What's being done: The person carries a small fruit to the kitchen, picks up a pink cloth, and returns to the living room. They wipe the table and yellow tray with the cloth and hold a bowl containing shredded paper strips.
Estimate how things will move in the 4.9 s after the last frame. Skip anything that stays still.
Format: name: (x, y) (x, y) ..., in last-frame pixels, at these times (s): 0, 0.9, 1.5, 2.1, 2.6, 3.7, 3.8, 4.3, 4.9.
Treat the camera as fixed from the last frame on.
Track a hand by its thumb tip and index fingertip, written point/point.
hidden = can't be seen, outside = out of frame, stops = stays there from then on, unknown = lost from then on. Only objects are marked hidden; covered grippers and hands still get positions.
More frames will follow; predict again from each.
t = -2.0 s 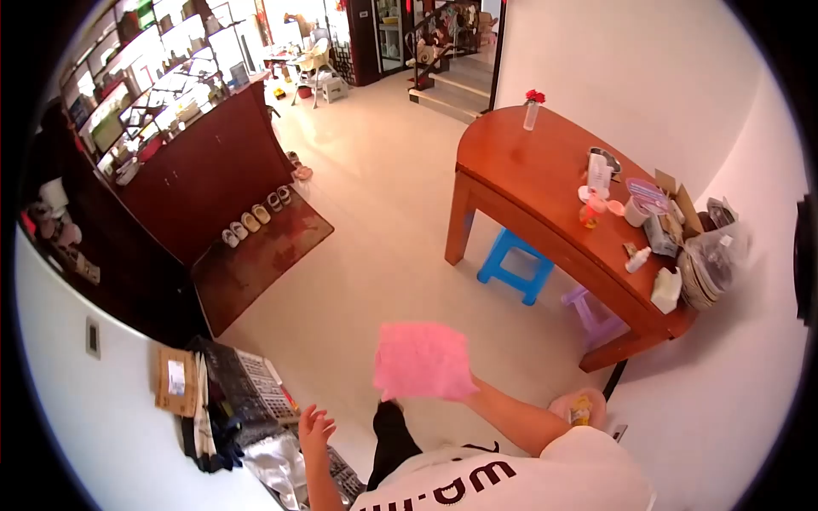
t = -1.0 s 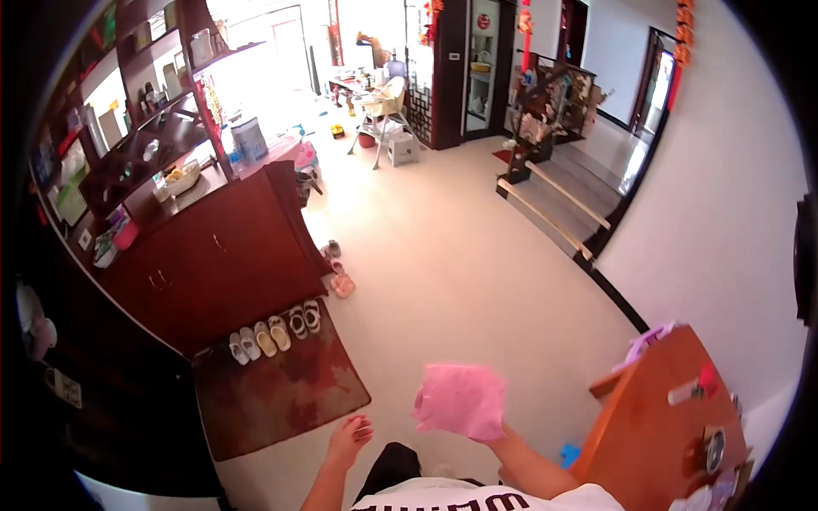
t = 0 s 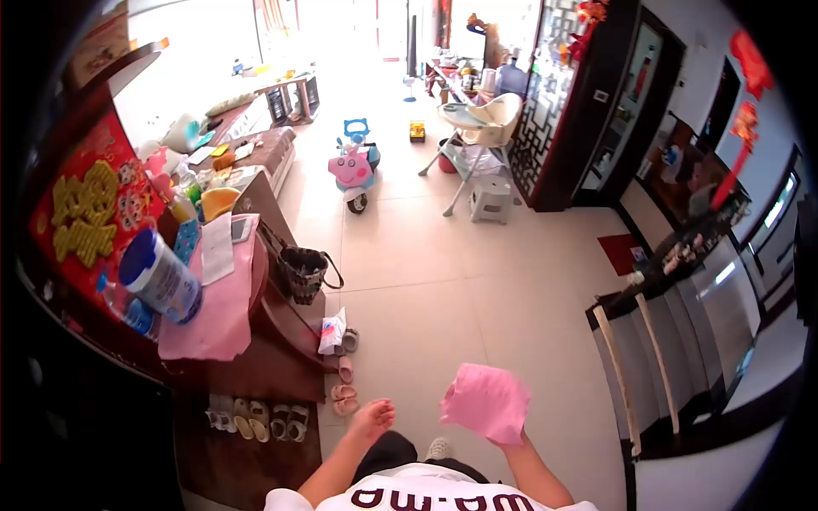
pink cloth: (487, 401) (449, 141) (416, 95) (410, 77) (387, 76) (324, 75) stops
left hand: (381, 403)/(385, 402) (401, 169)/(403, 171) (368, 132)/(370, 133) (373, 102)/(374, 103) (357, 101)/(358, 102) (307, 87)/(308, 87) (305, 87)/(306, 88) (304, 75)/(303, 75) (299, 76)/(299, 76)
right hand: (496, 382)/(467, 381) (453, 135)/(443, 137) (415, 92)/(411, 95) (409, 75)/(405, 78) (386, 73)/(384, 77) (322, 75)/(320, 77) stops

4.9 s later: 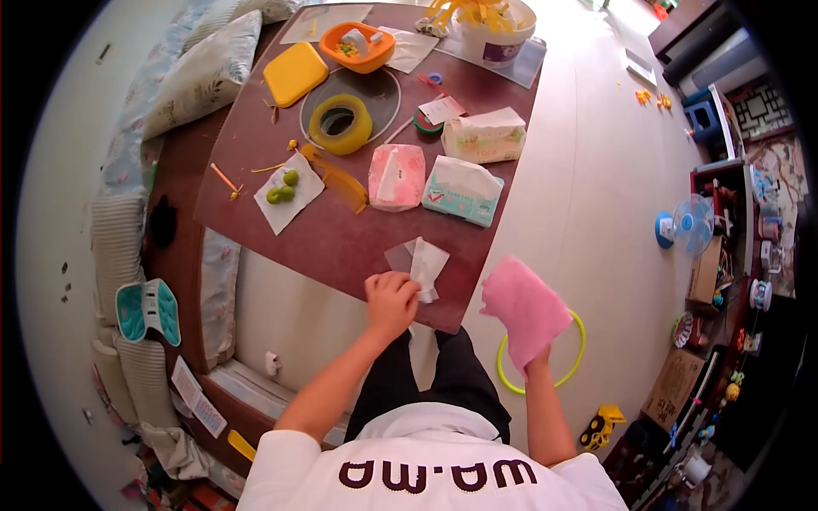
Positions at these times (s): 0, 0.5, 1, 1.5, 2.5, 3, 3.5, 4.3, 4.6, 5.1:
pink cloth: (525, 310) (449, 264) (446, 272) (450, 266) (416, 273) (421, 269) (367, 253) (322, 246) (328, 247) (332, 249)
white tissue: (427, 267) (405, 250) (403, 250) (403, 251) (356, 250) (316, 250) (300, 254) (277, 251) (281, 251) (285, 252)
left hand: (414, 296)/(417, 289) (410, 292)/(416, 268) (394, 279)/(401, 255) (395, 275)/(404, 255) (345, 256)/(342, 253) (307, 256)/(304, 251) (292, 261)/(290, 257) (271, 257)/(268, 254) (277, 258)/(275, 254) (280, 258)/(278, 254)
right hand: (514, 327)/(525, 309) (430, 291)/(449, 262) (436, 305)/(441, 284) (441, 305)/(442, 295) (406, 299)/(419, 276) (387, 288)/(390, 269) (345, 252)/(352, 234) (306, 255)/(311, 225) (307, 253)/(312, 226) (313, 254)/(320, 227)

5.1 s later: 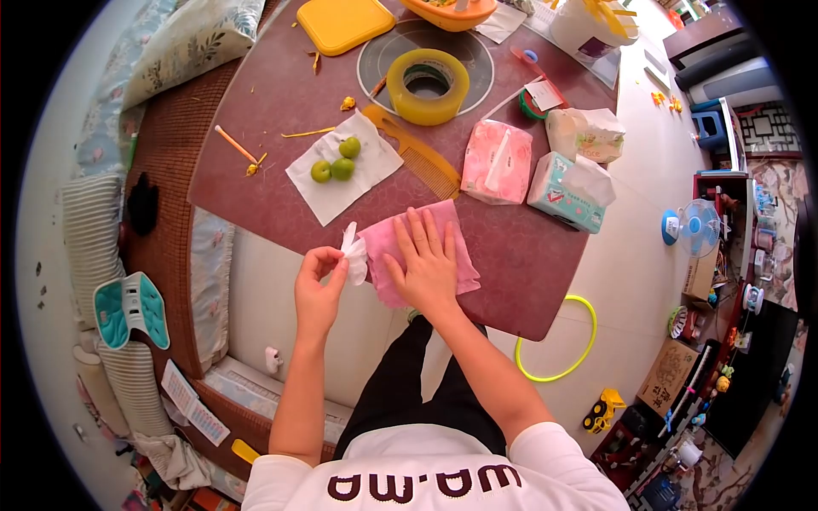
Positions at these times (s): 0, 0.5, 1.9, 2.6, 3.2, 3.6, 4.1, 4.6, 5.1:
pink cloth: (419, 250) (464, 276) (510, 275) (484, 265) (535, 264) (533, 262) (524, 266) (531, 264) (534, 260)
white tissue: (354, 254) (361, 249) (344, 259) (487, 150) outside hidden hidden hidden hidden
bunch of yellow paper strips: (610, 14) (610, 14) (610, 14) (610, 14) (610, 14) (617, 6) (600, 19) (593, 19) (596, 12)
left hand: (345, 263)/(340, 256) (354, 259)/(349, 248) (344, 265)/(339, 249) (483, 166)/(477, 139) outside outside (594, 15)/(587, 13) (587, 11)/(580, 9) outside
right hand: (389, 256)/(402, 219) (447, 274)/(466, 243) (502, 285)/(495, 260) (458, 287)/(452, 267) (515, 294)/(507, 271) (515, 294)/(508, 272) (506, 306)/(500, 277) (512, 297)/(504, 273) (517, 297)/(509, 275)

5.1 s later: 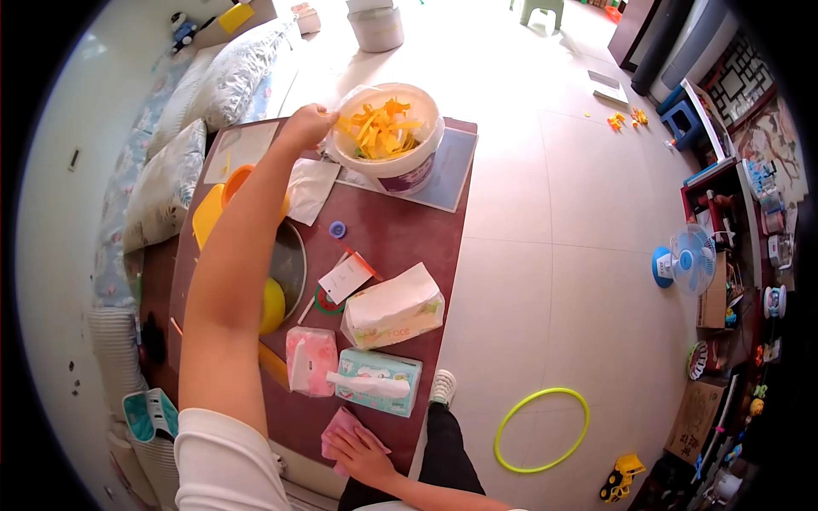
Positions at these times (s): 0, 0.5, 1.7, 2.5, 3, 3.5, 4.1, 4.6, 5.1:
pink cloth: (350, 438) (346, 439) (319, 490) (305, 477) (299, 473) (299, 473) (337, 455) (277, 416) (238, 441)
white plastic bucket: (387, 138) (323, 121) (351, 466) (369, 475) (354, 469) (347, 468) (334, 469) (308, 453) (275, 447)
bunch of yellow paper strips: (380, 129) (315, 104) (344, 461) (368, 472) (357, 465) (351, 465) (340, 464) (314, 447) (283, 444)
white paper tag: (345, 277) (345, 277) (345, 277) (345, 277) (334, 275) (283, 479) (330, 469) (306, 453) (273, 447)
left hand: (337, 112)/(327, 106) (274, 118)/(278, 109) (331, 475)/(327, 469) (345, 485)/(341, 479) (332, 481)/(327, 477) (326, 482)/(323, 478) (314, 483)/(311, 477) (291, 466)/(288, 459) (262, 460)/(261, 455)
right hand: (343, 462)/(331, 448) (341, 461)/(330, 445) (334, 490)/(319, 490) (331, 484)/(309, 476) (325, 304)/(340, 282) (305, 492)/(281, 486) (337, 465)/(322, 451) (278, 425)/(265, 407) (237, 454)/(228, 438)

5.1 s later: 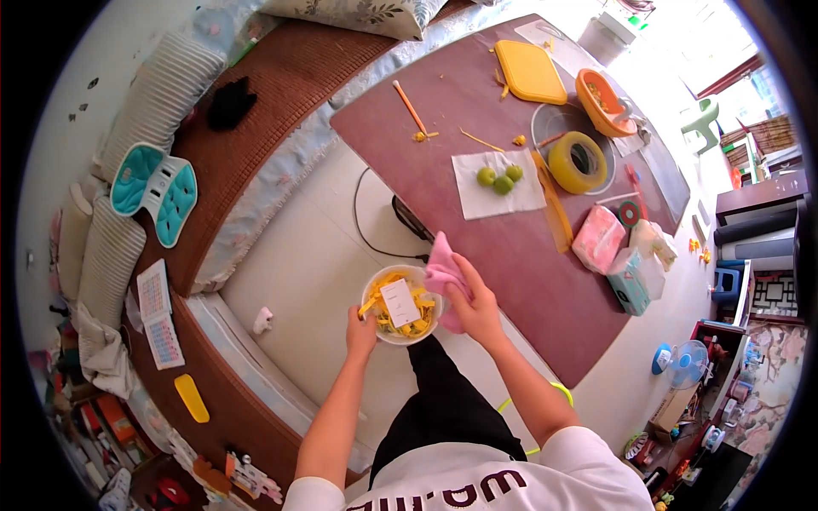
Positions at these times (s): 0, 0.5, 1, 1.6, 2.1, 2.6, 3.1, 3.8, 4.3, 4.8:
pink cloth: (445, 271) (373, 141) (376, 134) (376, 134) (376, 134) (369, 128) (460, 140) (426, 129) (357, 93) (405, 120)
white plastic bucket: (401, 304) (341, 237) (329, 193) (321, 174) (319, 154) (329, 142) (346, 119) (357, 110) (348, 104) (350, 109)
bunch of yellow paper strips: (399, 305) (338, 236) (329, 191) (320, 173) (318, 155) (328, 141) (346, 119) (356, 109) (352, 109) (348, 109)
white paper tag: (400, 303) (338, 232) (331, 185) (321, 169) (321, 149) (331, 138) (348, 114) (362, 109) (357, 107) (353, 106)
orange pencil with white cap: (410, 107) (410, 107) (406, 93) (549, 233) (535, 228) stops
crumpled yellow paper ball: (519, 141) (519, 141) (519, 141) (519, 141) (519, 141) (519, 141) (519, 141) (389, 125) hidden hidden
twisted yellow paper scrap: (422, 137) (422, 137) (422, 137) (422, 137) (422, 137) (422, 137) (422, 137) (382, 122) hidden hidden
thin yellow paper strip: (482, 141) (482, 141) (482, 141) (482, 141) (482, 141) (482, 141) (466, 128) (443, 111) (376, 72) (418, 98)
left hand: (372, 313)/(365, 307) (313, 243)/(307, 239) (305, 186)/(303, 183) (302, 160)/(303, 156) (298, 144)/(299, 141) (310, 132)/(311, 129) (332, 102)/(334, 102) (352, 95)/(356, 94) (346, 90)/(350, 88) (340, 93)/(344, 91)
right hand: (448, 288)/(455, 258) (377, 146)/(375, 116) (413, 104)/(418, 97) (537, 238)/(543, 244) (503, 130)/(501, 124) (360, 110)/(378, 89) (439, 109)/(458, 92) (407, 114)/(415, 96) (345, 85)/(353, 65) (378, 105)/(389, 88)

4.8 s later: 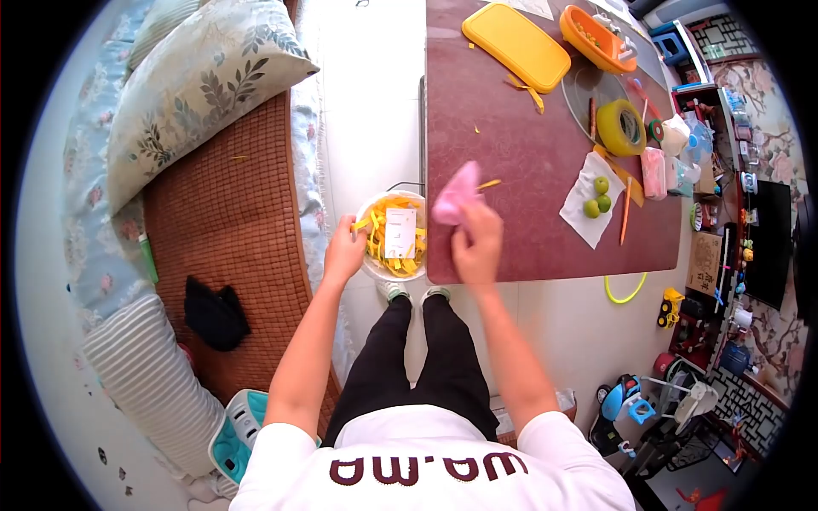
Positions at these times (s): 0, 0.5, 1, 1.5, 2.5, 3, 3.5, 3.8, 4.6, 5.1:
pink cloth: (458, 195) (417, 234) (557, 145) (472, 140) (428, 177) (495, 167) (519, 170) (514, 173) (470, 76) (454, 20)
white plastic bucket: (394, 235) (392, 235) (383, 217) (389, 162) (393, 177) (388, 184) (303, 211) (289, 195) (375, 84) (390, 48)
bunch of yellow paper strips: (392, 236) (387, 236) (380, 219) (388, 160) (389, 177) (386, 184) (300, 211) (288, 195) (375, 83) (388, 46)
white paper tag: (400, 233) (392, 233) (384, 215) (393, 159) (397, 175) (389, 181) (302, 208) (288, 195) (378, 82) (393, 48)
thin yellow paper strip: (489, 184) (389, 187) hidden hidden hidden hidden hidden hidden hidden hidden
wide yellow paper strip: (529, 92) (529, 92) (529, 92) (448, 100) (419, 156) (408, 179) (301, 204) (288, 189) (388, 87) (406, 55)
left hand: (363, 229)/(356, 219) (361, 230)/(354, 220) (349, 213)/(343, 205) (355, 157)/(348, 149) (362, 172)/(356, 164) (353, 183)/(347, 176) (276, 220)/(274, 215) (261, 205)/(259, 205) (346, 69)/(343, 70) (364, 35)/(361, 34)
right hand: (465, 229)/(464, 204) (428, 251)/(423, 224) (569, 148)/(579, 127) (496, 148)/(486, 122) (445, 180)/(432, 154) (500, 169)/(494, 146) (524, 184)/(528, 157) (522, 187)/(525, 160) (491, 70)/(494, 47) outside

